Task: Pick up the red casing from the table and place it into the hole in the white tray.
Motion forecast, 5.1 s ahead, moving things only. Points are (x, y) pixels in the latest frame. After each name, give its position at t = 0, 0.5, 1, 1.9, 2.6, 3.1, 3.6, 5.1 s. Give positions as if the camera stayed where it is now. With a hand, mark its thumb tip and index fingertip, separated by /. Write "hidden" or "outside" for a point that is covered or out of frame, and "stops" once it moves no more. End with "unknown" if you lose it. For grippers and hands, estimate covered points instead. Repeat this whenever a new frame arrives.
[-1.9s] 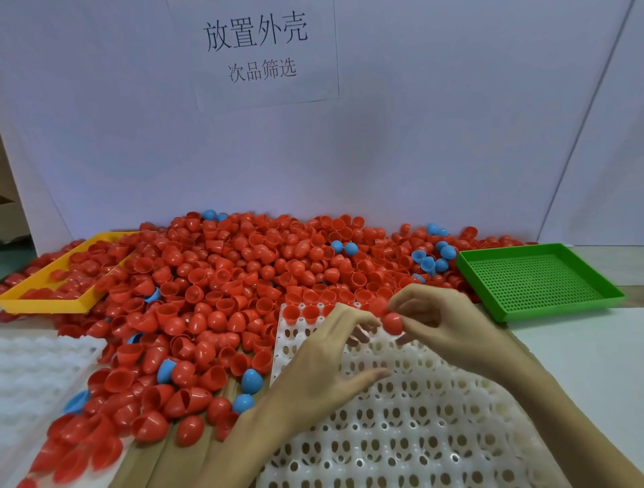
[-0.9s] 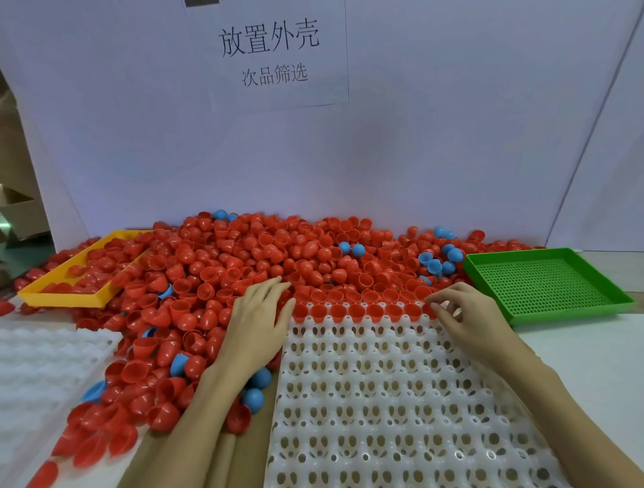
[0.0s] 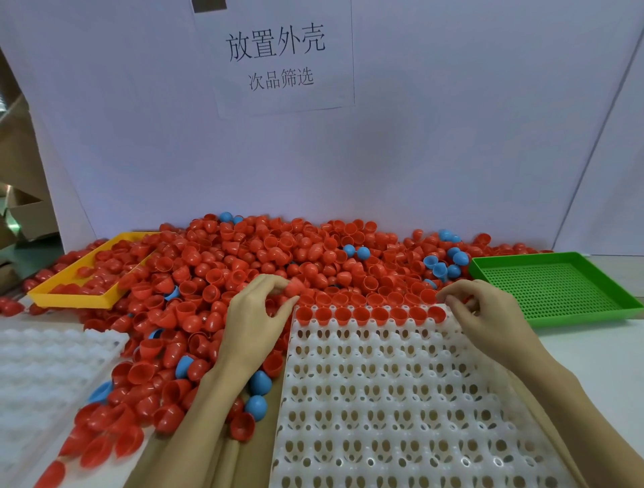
red plastic casing: (295, 289) (364, 318) hidden hidden hidden (363, 330) (347, 319) (302, 327)
red plastic casing: hidden (387, 318) hidden hidden hidden (386, 335) (358, 310) (302, 347)
left hand: (297, 299)/(293, 290) (370, 330)/(369, 309) (359, 317)/(351, 295) (299, 304)/(296, 290) (326, 312)/(323, 302) (373, 341)/(362, 305) (344, 313)/(349, 315) (258, 309)/(258, 297)
right hand: (446, 299)/(435, 299) (385, 324)/(382, 314) (406, 316)/(406, 313) (442, 302)/(443, 306) (411, 313)/(405, 312) (386, 341)/(377, 313) (384, 334)/(370, 310) (393, 323)/(380, 318)

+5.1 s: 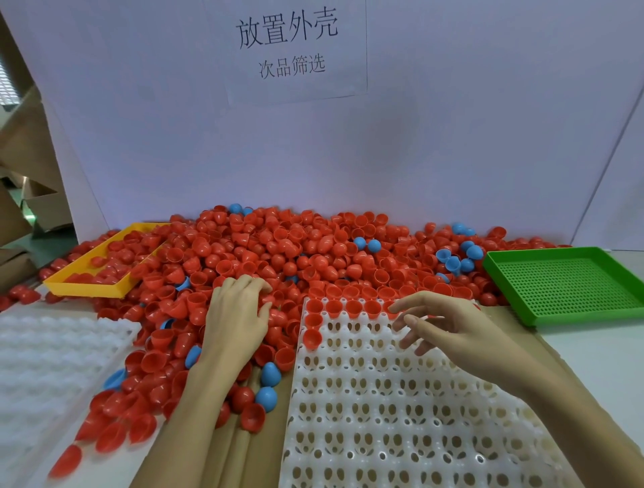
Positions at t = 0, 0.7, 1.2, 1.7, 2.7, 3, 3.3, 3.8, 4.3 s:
red plastic casing: hidden (362, 314) (374, 336) (333, 332) (333, 339) stops
red plastic casing: hidden (385, 329) (387, 314) (319, 317) (334, 322) stops
red plastic casing: hidden hidden hidden hidden hidden (365, 322) (378, 326) (371, 314) (365, 307)
red plastic casing: hidden hidden hidden hidden hidden hidden (403, 320) (397, 309) (390, 305)
left hand: (268, 300)/(268, 288) (373, 311)/(365, 304) (366, 326)/(379, 320) (328, 323)/(340, 318) (293, 293)/(296, 277) (368, 329)/(376, 301) (373, 333)/(381, 312) (370, 324)/(375, 299) (363, 308)/(368, 287)
right hand: (406, 317)/(392, 311) (386, 346)/(378, 307) (398, 314)/(381, 308) (404, 310)/(388, 305) (405, 310)/(389, 308) (399, 317)/(390, 275) (390, 334)/(382, 299) (392, 329)/(382, 300) (393, 320)/(384, 294)

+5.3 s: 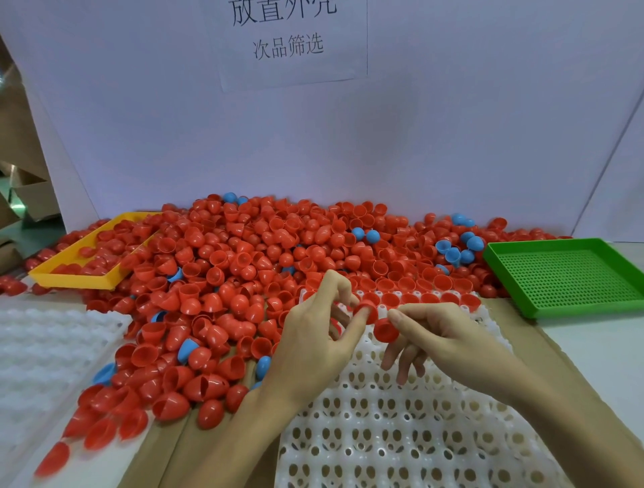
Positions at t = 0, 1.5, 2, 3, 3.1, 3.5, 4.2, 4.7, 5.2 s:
red plastic casing: (365, 312) (353, 315) stops
red plastic casing: (385, 329) (354, 333) stops
left hand: (368, 308)/(352, 306) (286, 296)/(277, 286) (360, 305)/(362, 282) (257, 280)/(242, 253) (263, 281)/(248, 256) (268, 283)/(252, 265) (374, 331)/(377, 322) (380, 313)/(363, 282) (377, 311)/(368, 291)
right hand: (386, 310)/(380, 336) (399, 308)/(382, 321) (388, 321)/(383, 285) (401, 302)/(384, 307) (399, 305)/(382, 310) (399, 307)/(382, 314) (390, 327)/(385, 293) (388, 327)/(383, 294) (401, 301)/(387, 287)

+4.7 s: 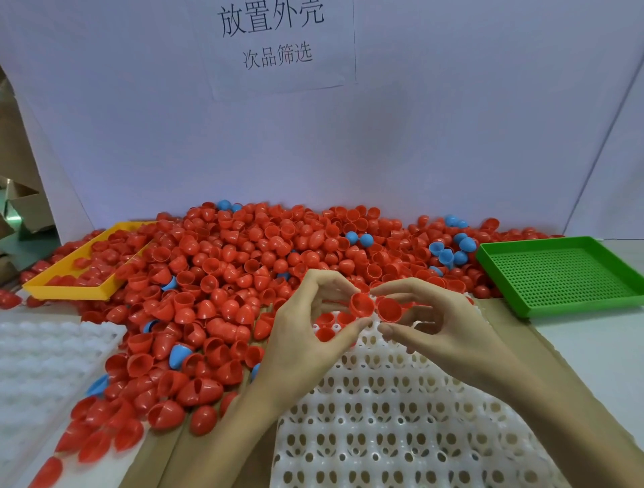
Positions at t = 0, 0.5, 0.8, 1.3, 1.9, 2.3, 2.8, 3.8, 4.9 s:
red plastic casing: (361, 305) (360, 304) (352, 299) (373, 317) (352, 329) (374, 356) (373, 350) (370, 338) (370, 338)
red plastic casing: (388, 309) (389, 305) (380, 302) (398, 311) (380, 325) (370, 333) (367, 329) (368, 319) (368, 319)
left hand: (371, 317)/(353, 287) (368, 315)/(359, 295) (352, 298)/(358, 285) (370, 316)/(360, 310) (346, 324)/(354, 323) (378, 340)/(376, 339) (375, 342)/(374, 325) (313, 270)/(315, 277) (364, 326)/(350, 306)
right hand: (380, 331)/(375, 298) (392, 304)/(378, 290) (385, 314)/(379, 290) (394, 295)/(388, 321) (394, 307)/(385, 288) (391, 324)/(373, 325) (403, 316)/(378, 321) (403, 314)/(380, 319) (379, 331)/(371, 308)

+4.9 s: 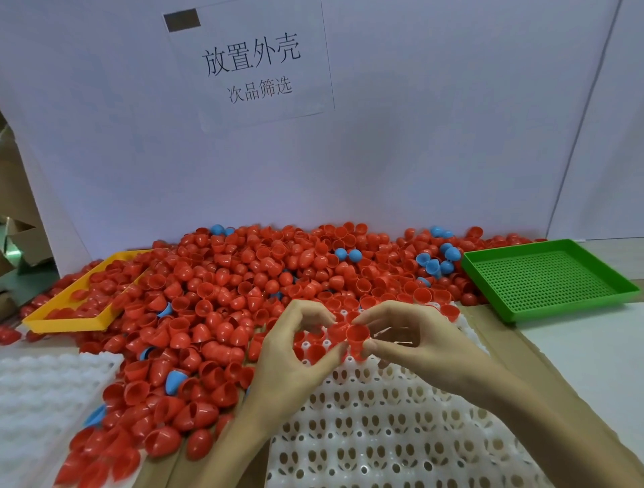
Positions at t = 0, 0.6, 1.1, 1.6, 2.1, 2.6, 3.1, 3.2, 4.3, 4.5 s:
red plastic casing: (339, 332) (341, 330) (343, 346) (335, 342) (376, 331) stops
red plastic casing: (358, 334) (364, 344) (356, 335) (355, 345) (381, 349) stops
red plastic casing: hidden hidden hidden hidden hidden hidden (371, 309) (372, 314) (358, 326) (348, 323)
red plastic casing: hidden hidden hidden hidden hidden hidden (351, 317) (351, 324) (334, 335) (336, 340)
left hand: (349, 341)/(335, 321) (350, 342)/(340, 305) (361, 356)/(347, 310) (362, 357)/(357, 325) (329, 345)/(329, 340) (313, 291)/(316, 294) (353, 340)/(358, 333) (353, 347)/(357, 339) (332, 329)/(346, 323) (353, 345)/(341, 331)
right hand: (363, 344)/(355, 323) (374, 329)/(355, 314) (370, 328)/(369, 317) (369, 336)/(349, 338) (392, 333)/(371, 338) (393, 334)/(373, 337) (379, 322)/(371, 279) (375, 327)/(364, 293) (369, 334)/(358, 311) (368, 333)/(355, 314)

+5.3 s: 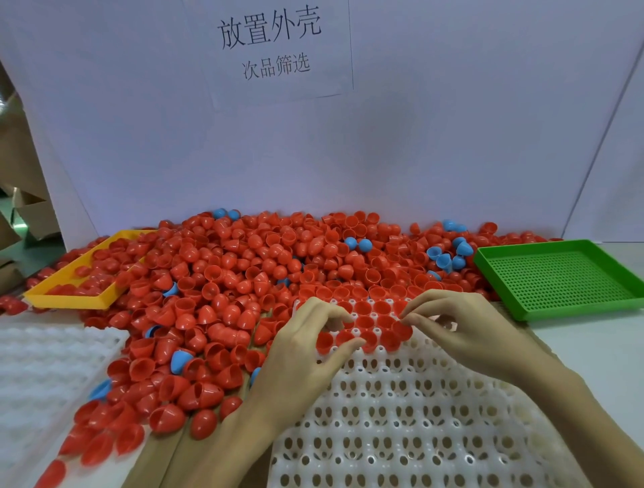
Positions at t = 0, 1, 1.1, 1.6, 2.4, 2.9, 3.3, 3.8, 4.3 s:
red plastic casing: (401, 330) (413, 340) stops
red plastic casing: hidden hidden hidden (292, 259) (349, 306) (348, 309) (348, 317) hidden hidden
red plastic casing: hidden hidden hidden (299, 271) (373, 321) (375, 320) (369, 335) (425, 320) (434, 339)
left hand: (362, 340)/(353, 323) (296, 268)/(292, 249) (293, 268)/(288, 248) (311, 268)/(306, 250) (355, 321)/(350, 283) (354, 323)/(354, 294) (351, 324)/(363, 299) (349, 325)/(347, 304) (332, 316)/(338, 300)
right hand: (408, 315)/(399, 322) (409, 321)/(403, 333) (410, 322)/(402, 333) (407, 321)/(402, 332) (377, 338)/(376, 313) (377, 338)/(376, 309) (384, 318)/(363, 302) (427, 312)/(414, 308) (424, 311)/(417, 317)

